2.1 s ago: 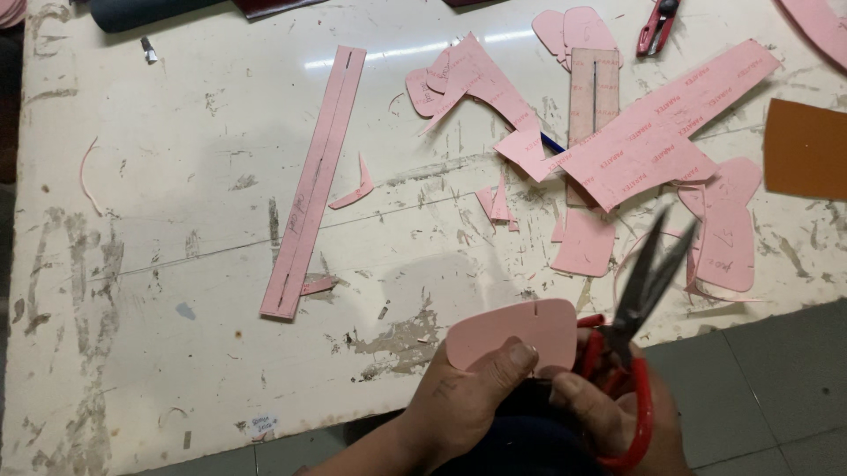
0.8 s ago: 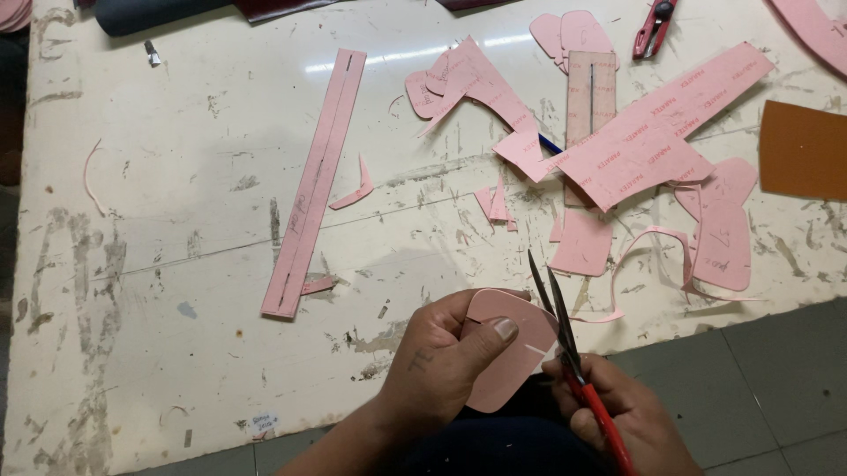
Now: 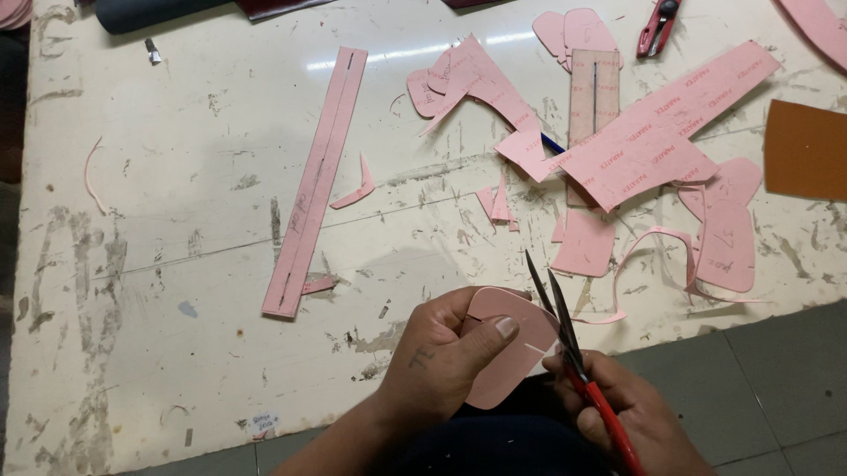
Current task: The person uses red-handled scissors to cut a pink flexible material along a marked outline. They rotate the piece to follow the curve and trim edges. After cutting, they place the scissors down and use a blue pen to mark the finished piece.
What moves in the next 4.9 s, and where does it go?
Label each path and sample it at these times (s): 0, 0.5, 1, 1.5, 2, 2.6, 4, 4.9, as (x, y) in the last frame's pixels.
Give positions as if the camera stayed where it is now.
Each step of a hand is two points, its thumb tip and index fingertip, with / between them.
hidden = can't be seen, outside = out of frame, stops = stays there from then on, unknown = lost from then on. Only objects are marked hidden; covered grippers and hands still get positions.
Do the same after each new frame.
red-handled scissors: (577, 368) (581, 369) (581, 373) (581, 373) (581, 375) (580, 377) (576, 381) (715, 167)
rounded pink pattern piece: (508, 346) (507, 348) (502, 349) (498, 348) (496, 348) (495, 349) (491, 353) (438, 179)
left hand: (508, 323)/(526, 318) (506, 326)/(523, 324) (509, 331)/(522, 326) (508, 332)/(518, 328) (506, 331)/(518, 329) (502, 336)/(511, 340) (503, 340)/(515, 342) (421, 153)/(419, 131)
right hand: (581, 399)/(558, 363) (591, 409)/(567, 372) (585, 410)/(563, 373) (582, 413)/(570, 377) (582, 417)/(571, 384) (582, 424)/(573, 392) (574, 424)/(576, 397) (710, 202)/(737, 184)

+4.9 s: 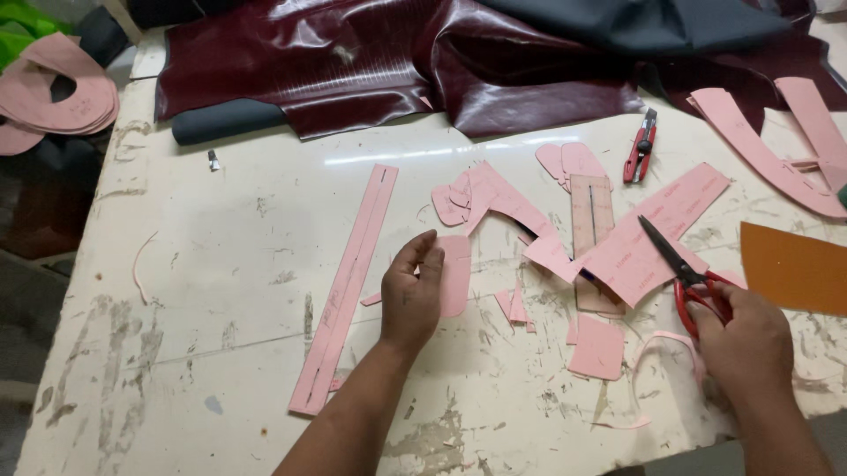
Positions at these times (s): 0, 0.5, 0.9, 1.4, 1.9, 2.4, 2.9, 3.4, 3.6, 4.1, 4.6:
red-handled scissors: (688, 278) (676, 291) stops
rounded pink pattern piece: (450, 275) (470, 289) (479, 296) (474, 284) (500, 297) (490, 307) (487, 308) (489, 308) (489, 308) (496, 305) (523, 317)
blue pen: (532, 235) (532, 235) (532, 235) (556, 245) (573, 231) (547, 289) (542, 296) (547, 289) (544, 289) (574, 282) (574, 273)
forked pink offcut: (506, 201) (506, 201) (511, 201) (482, 233) stops
left hand: (436, 253)/(434, 233) (445, 271)/(446, 272) (459, 269)/(452, 274) (450, 263)/(458, 256) (483, 276)/(485, 252) (474, 287)/(475, 263) (474, 286)/(473, 263) (474, 287)/(477, 264) (475, 287)/(476, 264) (475, 285)/(477, 260) (493, 296)/(486, 293)
right hand: (691, 302)/(712, 287) (590, 273)/(582, 264) (588, 263)/(587, 253) (576, 270)/(586, 258) (563, 241)/(560, 238) (512, 315)/(511, 306) (502, 322)/(509, 315) (506, 315)/(512, 307) (508, 311)/(511, 306) (533, 298)/(530, 285) (531, 288)/(529, 274)

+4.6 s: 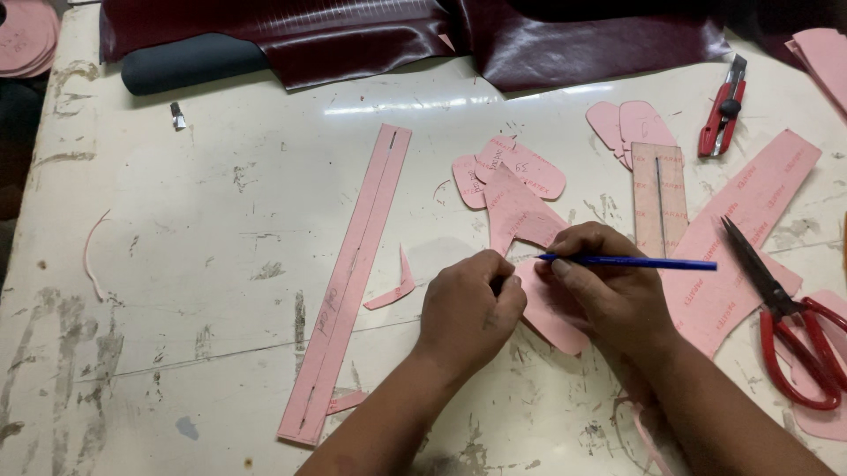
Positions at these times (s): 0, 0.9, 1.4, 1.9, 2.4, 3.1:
rounded pink pattern piece: (552, 304) (536, 289) (533, 289) (534, 289) (534, 290) (541, 292)
blue pen: (627, 262) (590, 280) (596, 285) (597, 282) (596, 281) (617, 272)
left hand: (517, 279)/(508, 273) (508, 305)/(495, 304) stops
right hand: (561, 268)/(560, 253) (533, 298)/(534, 290) (538, 303)/(540, 294) (541, 296)/(540, 288) (542, 297)/(541, 287) (553, 285)/(550, 276)

